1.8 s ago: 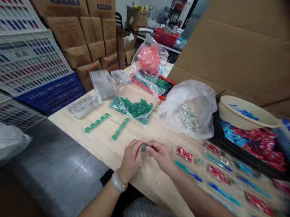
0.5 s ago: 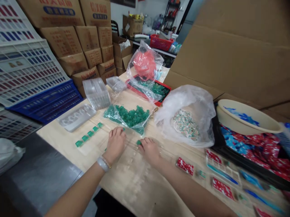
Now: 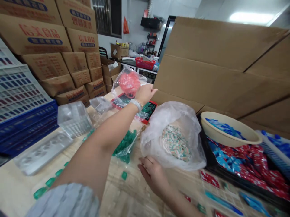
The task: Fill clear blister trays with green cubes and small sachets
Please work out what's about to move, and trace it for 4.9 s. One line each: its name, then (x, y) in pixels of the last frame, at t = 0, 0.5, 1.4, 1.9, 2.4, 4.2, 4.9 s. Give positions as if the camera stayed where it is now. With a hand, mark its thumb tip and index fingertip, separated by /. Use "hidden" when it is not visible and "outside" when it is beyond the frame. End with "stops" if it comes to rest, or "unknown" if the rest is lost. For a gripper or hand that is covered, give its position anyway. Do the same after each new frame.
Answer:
green cube: hidden hidden (146, 140) (131, 197) hidden hidden hidden
green cube: hidden hidden hidden hidden hidden (113, 178) (109, 208)
handful of green cubes: hidden (128, 129) (120, 145) outside outside (105, 193) outside
left hand: (154, 89)/(152, 91) (129, 132)/(128, 130) (125, 142)/(126, 140) (101, 199)/(105, 196) outside/(104, 209) (109, 180)/(110, 186) (104, 209)/(108, 215)
right hand: (140, 166)/(137, 163) (131, 129)/(126, 128) (149, 145)/(145, 140) (134, 200)/(129, 198) (118, 192)/(115, 188) unknown

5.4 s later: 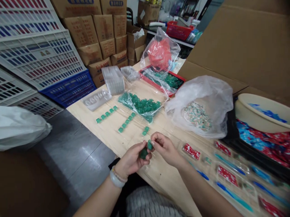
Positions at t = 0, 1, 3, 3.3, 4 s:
green cube: (150, 145) (147, 143) (140, 122) (136, 126) hidden
handful of green cubes: (143, 154) (136, 148) (136, 129) (132, 133) hidden
left hand: (148, 142)/(151, 147) (142, 140)/(141, 142) (138, 119)/(139, 123) (135, 123)/(135, 129) (133, 139)/(133, 135)
right hand: (151, 141)/(152, 143) (149, 140)/(150, 141) (182, 69)/(186, 71) unknown

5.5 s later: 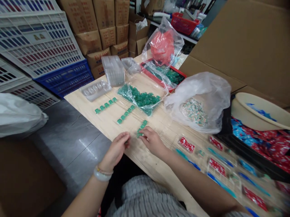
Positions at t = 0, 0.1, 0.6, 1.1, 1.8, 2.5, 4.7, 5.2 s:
green cube: hidden (123, 138) (126, 137) (132, 138) (138, 151) (134, 138) (135, 135) (135, 135)
handful of green cubes: hidden hidden hidden hidden hidden hidden (146, 81) (166, 126)
left hand: (131, 137)/(131, 136) (128, 139)/(128, 135) (130, 138)/(130, 135) (130, 139)/(132, 134) (138, 153)/(136, 155) (134, 141)/(137, 137) (144, 78)/(146, 78) (174, 120)/(174, 124)
right hand: (139, 138)/(137, 135) (138, 137)/(136, 136) (137, 139)/(136, 134) (137, 141)/(135, 140) (141, 151)/(140, 152) (143, 140)/(141, 141) (153, 90)/(153, 91) (174, 123)/(174, 121)

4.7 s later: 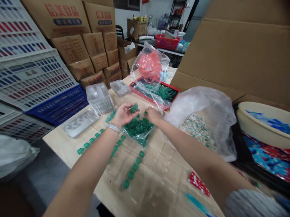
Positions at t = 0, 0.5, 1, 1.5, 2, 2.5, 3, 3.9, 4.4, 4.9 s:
handful of green cubes: (135, 108) (166, 171) (168, 177) (165, 177) (167, 182) (164, 181) (166, 174) (195, 194) (183, 190) (174, 186)
green cube: hidden (174, 164) (180, 147) (174, 150) stops
left hand: (132, 106)/(134, 105) (175, 163)/(175, 166) (177, 178)/(175, 180) (173, 182)/(174, 181) (175, 177)/(175, 171) (170, 175)/(170, 173) (168, 170)/(169, 162) (197, 188)/(187, 184) unknown
right hand: (146, 114)/(145, 114) (175, 166)/(175, 161) (182, 152)/(178, 149) (175, 154)/(175, 153) (176, 182)/(171, 174) (177, 161)/(175, 159) (175, 173)/(170, 166) outside/(225, 216) unknown

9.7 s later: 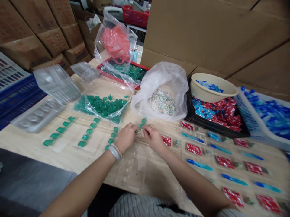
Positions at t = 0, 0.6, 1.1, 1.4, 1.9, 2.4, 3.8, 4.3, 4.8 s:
green cube: hidden hidden (134, 138) (141, 151) (139, 134) (138, 136) hidden (138, 137) (138, 137)
green cube: hidden hidden hidden hidden hidden hidden (120, 125) (135, 148) (135, 152)
left hand: (137, 133)/(139, 133) (138, 131)/(138, 134) (135, 139)/(136, 134) (142, 150)/(143, 151) (132, 131)/(128, 138) (135, 139)/(136, 139) (120, 125)/(121, 128) (126, 163)/(125, 167) (127, 163)/(126, 168)
right hand: (144, 131)/(139, 128) (143, 134)/(142, 132) (141, 136)/(138, 132) (140, 148)/(142, 148) (140, 137)/(138, 136) (143, 138)/(138, 134) (123, 127)/(119, 123) (134, 151)/(133, 150) (137, 154)/(134, 147)

